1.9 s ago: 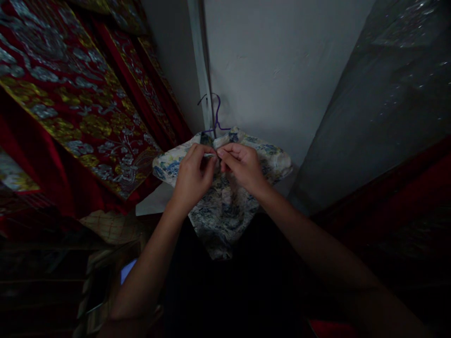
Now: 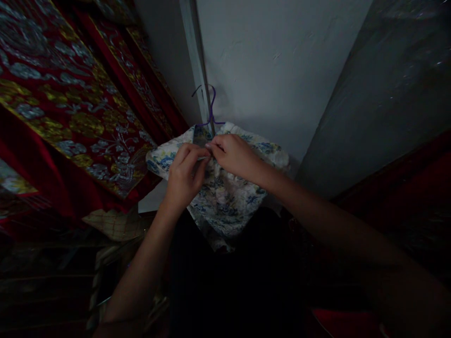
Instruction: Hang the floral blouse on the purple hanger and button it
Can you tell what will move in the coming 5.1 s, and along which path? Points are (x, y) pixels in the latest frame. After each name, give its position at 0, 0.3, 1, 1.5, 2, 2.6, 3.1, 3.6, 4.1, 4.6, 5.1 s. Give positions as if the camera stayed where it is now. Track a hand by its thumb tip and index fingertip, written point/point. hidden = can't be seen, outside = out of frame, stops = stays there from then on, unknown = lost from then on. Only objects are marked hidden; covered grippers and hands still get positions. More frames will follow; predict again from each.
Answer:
floral blouse: (223, 190) (224, 190) (224, 190) (221, 188) (213, 181) (227, 213) (236, 221) (250, 245) (227, 204) (222, 198) (223, 211)
left hand: (207, 159)/(210, 159) (215, 162)/(202, 155) (208, 157)/(202, 150) (203, 135)/(203, 139) (146, 173)/(149, 172) (218, 202)/(217, 202) (192, 188)/(204, 187) (227, 235)/(224, 238) (188, 201)/(188, 206) (234, 215)/(231, 205) (183, 207)/(191, 203)
right hand: (208, 145)/(213, 156) (208, 142)/(213, 153) (209, 141)/(212, 146) (213, 168)/(213, 171) (201, 198)/(206, 203) (231, 195)/(224, 202) (246, 180)/(232, 187) (250, 240)/(255, 236) (224, 151)/(219, 142) (213, 160)/(204, 149) (249, 173)/(237, 157)

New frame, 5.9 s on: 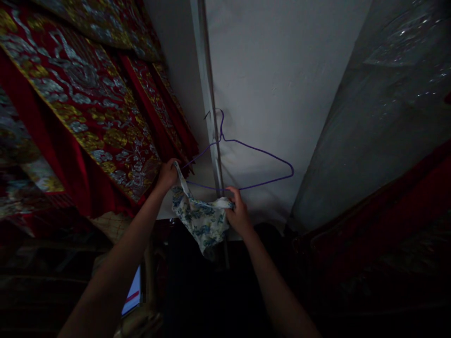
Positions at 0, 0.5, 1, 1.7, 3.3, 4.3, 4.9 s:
floral blouse: (203, 222) (210, 219) (203, 221) (215, 222) (223, 203) (182, 229) (216, 191)
purple wire hanger: (229, 160) (229, 160) (229, 160) (229, 160) (215, 142) (184, 181) (196, 128)
left hand: (178, 168)/(183, 165) (179, 156)/(184, 159) (161, 174)/(169, 170) (193, 158)/(200, 155) (161, 160)/(183, 164) (199, 192)/(195, 203) (181, 154)/(187, 151)
right hand: (228, 208)/(227, 190) (236, 209)/(234, 191) (233, 209)/(230, 190) (247, 199)/(241, 174) (282, 154)/(266, 159) (240, 194)/(240, 173) (260, 123)/(260, 131)

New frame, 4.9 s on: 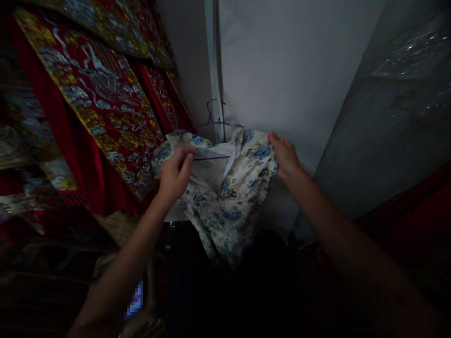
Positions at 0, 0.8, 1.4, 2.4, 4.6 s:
floral blouse: (224, 195) (225, 197) (225, 200) (227, 201) (229, 230)
purple wire hanger: (211, 133) (226, 160) stops
left hand: (192, 157)/(196, 155) (235, 233)/(236, 230) (231, 223)/(234, 224) (217, 164)/(221, 163) (255, 251)/(255, 252)
right hand: (269, 129)/(268, 137) (242, 231)/(241, 227) (237, 234)/(238, 238) (239, 206)/(237, 195) (251, 211)/(235, 208)

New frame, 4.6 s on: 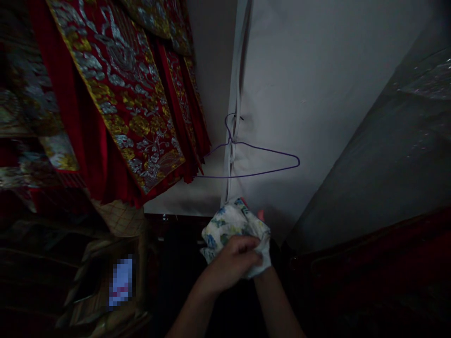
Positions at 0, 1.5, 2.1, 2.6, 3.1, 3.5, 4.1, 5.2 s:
floral blouse: (234, 233) (221, 228) (225, 216) (222, 229) (223, 219) (230, 219) (230, 213) (231, 206)
purple wire hanger: (238, 158) (238, 158) (238, 158) (238, 158) (238, 158) (238, 158) (237, 155) (232, 143)
left hand: (261, 259)/(261, 259) (193, 220)/(191, 230) (185, 178)/(189, 170) (173, 209)/(182, 202) (198, 155)/(198, 163) (188, 172)/(189, 176) (207, 157)/(213, 156) (198, 154)/(196, 163)
right hand: (259, 216)/(243, 211) (249, 185)/(240, 177) (258, 190)/(253, 186) (250, 192)/(249, 188) (250, 190)/(254, 191) (250, 189)/(255, 189) (271, 184)/(269, 163) unknown

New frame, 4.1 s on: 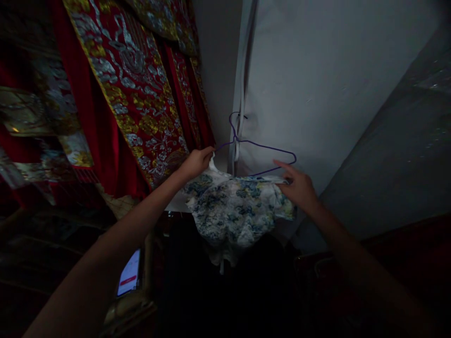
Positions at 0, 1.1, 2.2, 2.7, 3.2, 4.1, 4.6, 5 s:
floral blouse: (234, 211) (235, 204) (180, 245) (234, 200) (225, 198) (226, 201) (239, 196) (238, 197)
purple wire hanger: (241, 154) (237, 143) (210, 175) (261, 156) (248, 149) stops
left hand: (212, 156)/(217, 155) (203, 152)/(201, 162) (231, 158)/(244, 164) (201, 200)/(214, 207) unknown

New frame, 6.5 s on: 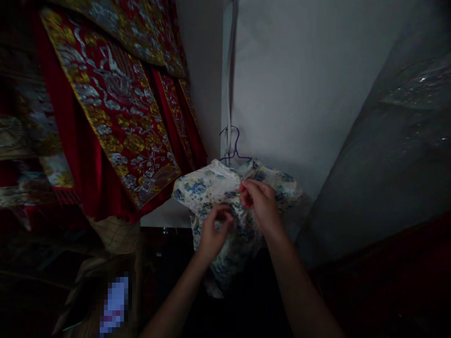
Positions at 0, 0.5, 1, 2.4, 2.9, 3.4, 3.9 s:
left hand: (232, 217)/(230, 208) (226, 185)/(228, 186) (236, 184)/(238, 182) (232, 185)/(234, 183) (240, 175)/(242, 175) (234, 180)/(237, 182) (231, 177)/(232, 178)
right hand: (243, 180)/(241, 190) (234, 196)/(233, 209) (249, 190)/(245, 201) (238, 194)/(239, 206) (243, 182)/(245, 195) (241, 180)/(241, 193) (236, 182)/(238, 179)

